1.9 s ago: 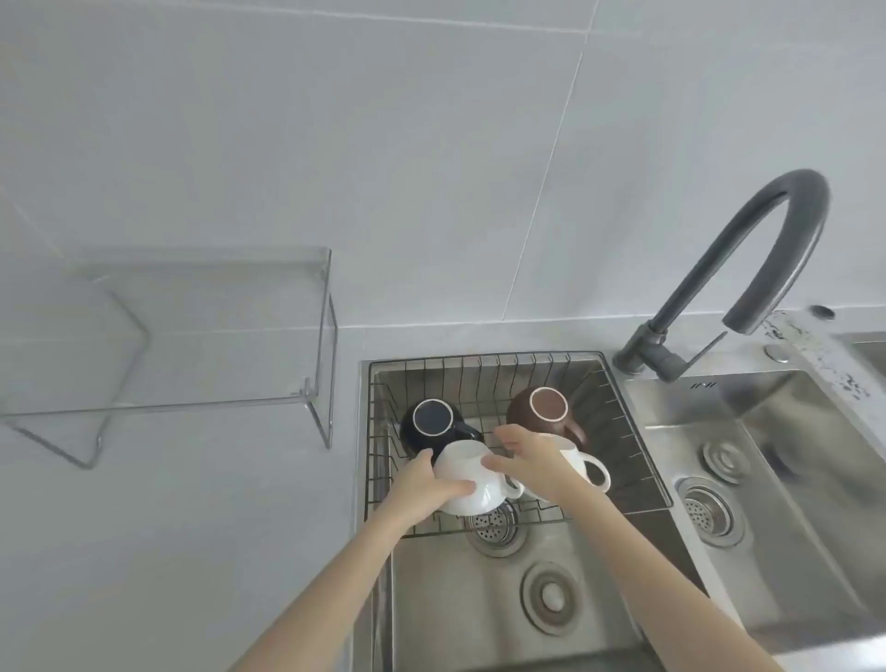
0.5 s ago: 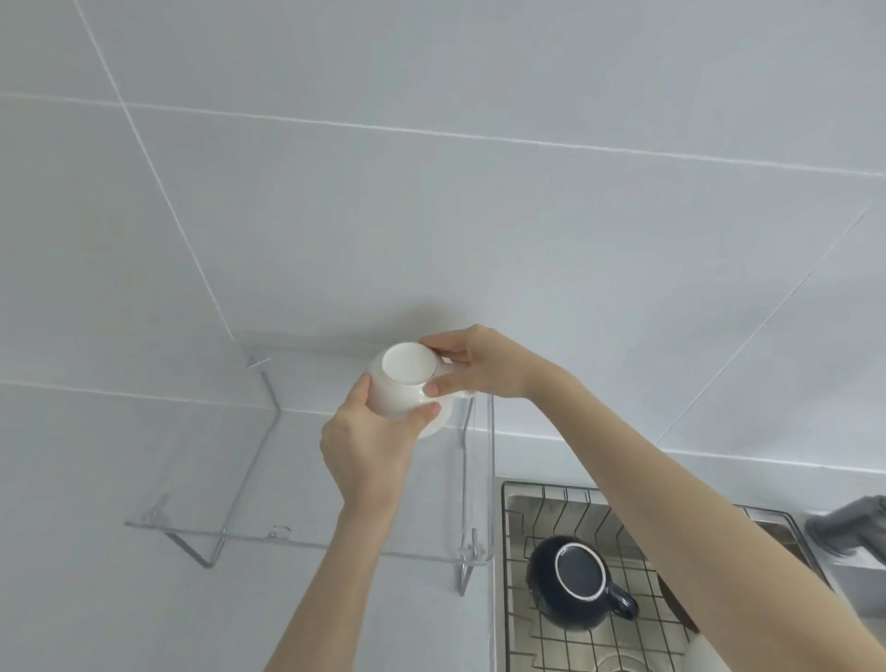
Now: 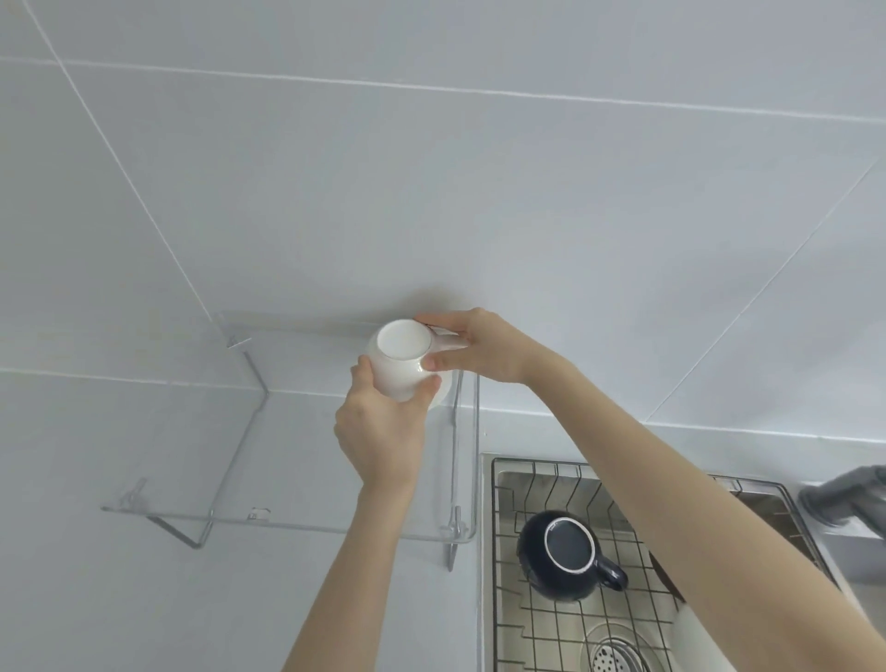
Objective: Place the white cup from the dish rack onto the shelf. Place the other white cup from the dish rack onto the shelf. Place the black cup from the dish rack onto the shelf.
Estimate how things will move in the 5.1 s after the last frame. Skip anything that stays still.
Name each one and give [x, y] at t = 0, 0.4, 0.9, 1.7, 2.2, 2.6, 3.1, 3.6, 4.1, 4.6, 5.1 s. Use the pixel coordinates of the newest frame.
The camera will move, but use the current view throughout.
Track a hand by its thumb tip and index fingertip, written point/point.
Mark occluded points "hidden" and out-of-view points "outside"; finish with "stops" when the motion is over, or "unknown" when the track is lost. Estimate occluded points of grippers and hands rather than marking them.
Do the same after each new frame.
white ceramic cup: [698, 644] [698, 644] [713, 644] [446, 440] [394, 445] [399, 448] [396, 463] stops
black ceramic cup: [559, 556] [559, 556] [559, 556] [559, 556] [559, 556] [559, 556] [559, 556] [570, 550] [476, 344] [256, 367] [246, 356]
left hand: [436, 373]/[384, 373] [583, 471]/[569, 430] outside/[715, 640] [500, 535]/[453, 437] [412, 529]/[388, 433] [421, 523]/[368, 409] [592, 595]/[569, 542] [595, 582]/[542, 508] [536, 387]/[440, 297] [279, 361]/[238, 351] [261, 344]/[211, 339]
right hand: [421, 361]/[404, 322] [664, 413]/[637, 403] [799, 642]/[774, 650] [528, 452]/[511, 459] [439, 471]/[433, 464] [454, 475]/[451, 444] [643, 572]/[620, 563] [616, 564]/[611, 568] [567, 337]/[567, 329] [294, 329]/[320, 352] [294, 330]/[296, 345]

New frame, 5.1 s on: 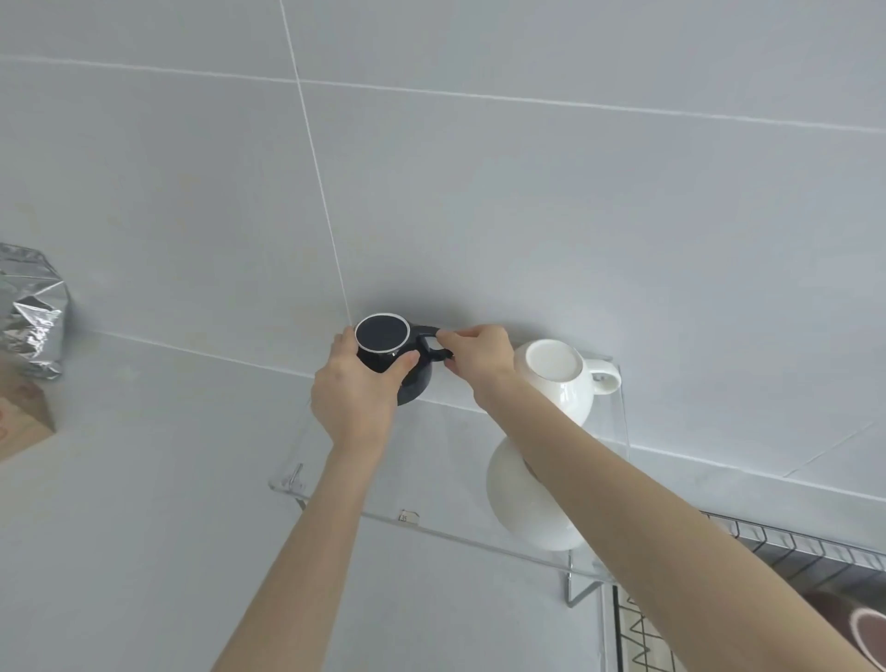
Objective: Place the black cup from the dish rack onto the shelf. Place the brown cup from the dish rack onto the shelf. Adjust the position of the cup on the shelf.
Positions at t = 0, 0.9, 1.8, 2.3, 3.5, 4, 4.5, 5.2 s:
brown ceramic cup: [854, 630] [854, 630] [872, 654] [828, 458] [343, 445] stops
left hand: [414, 349]/[365, 339] outside outside/[849, 616] outside/[792, 396] [337, 483]/[325, 401] [301, 411]/[332, 422] [287, 406]/[309, 419] [326, 309]/[361, 323]
right hand: [440, 338]/[436, 352] outside/[869, 427] outside outside [393, 474]/[381, 480] unknown

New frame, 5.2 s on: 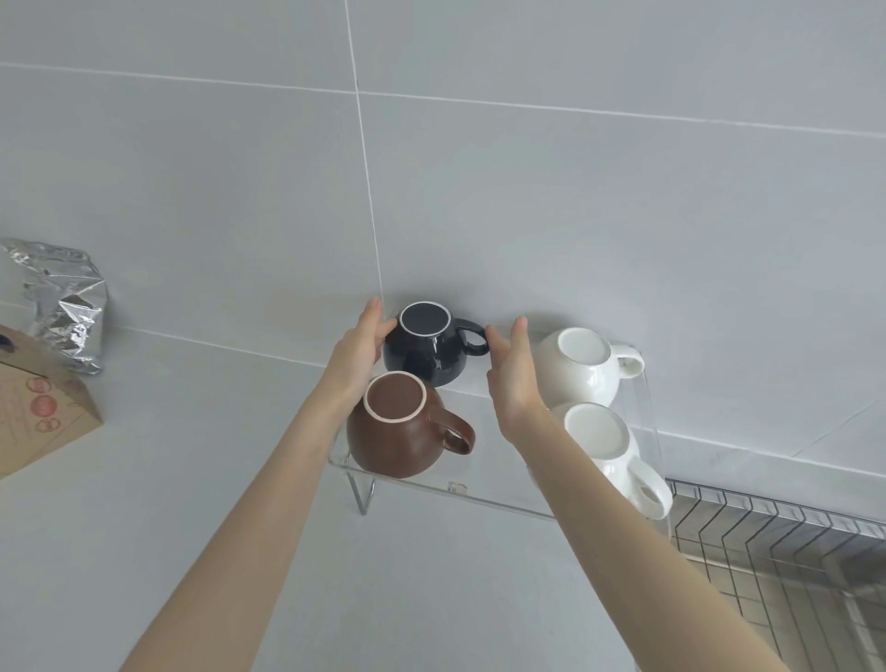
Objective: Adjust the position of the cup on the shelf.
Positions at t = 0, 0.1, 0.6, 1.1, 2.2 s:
white ceramic cup: [577, 367] [577, 367] [577, 367] [577, 369] [600, 381]
left hand: [376, 300]/[402, 315] [374, 296]/[406, 313] [444, 284]/[457, 317] [537, 330]/[550, 353] [532, 421]/[550, 452]
right hand: [516, 320]/[485, 325] [514, 324]/[485, 329] [610, 283]/[571, 285] [692, 350]/[638, 349] [732, 510]/[672, 465]

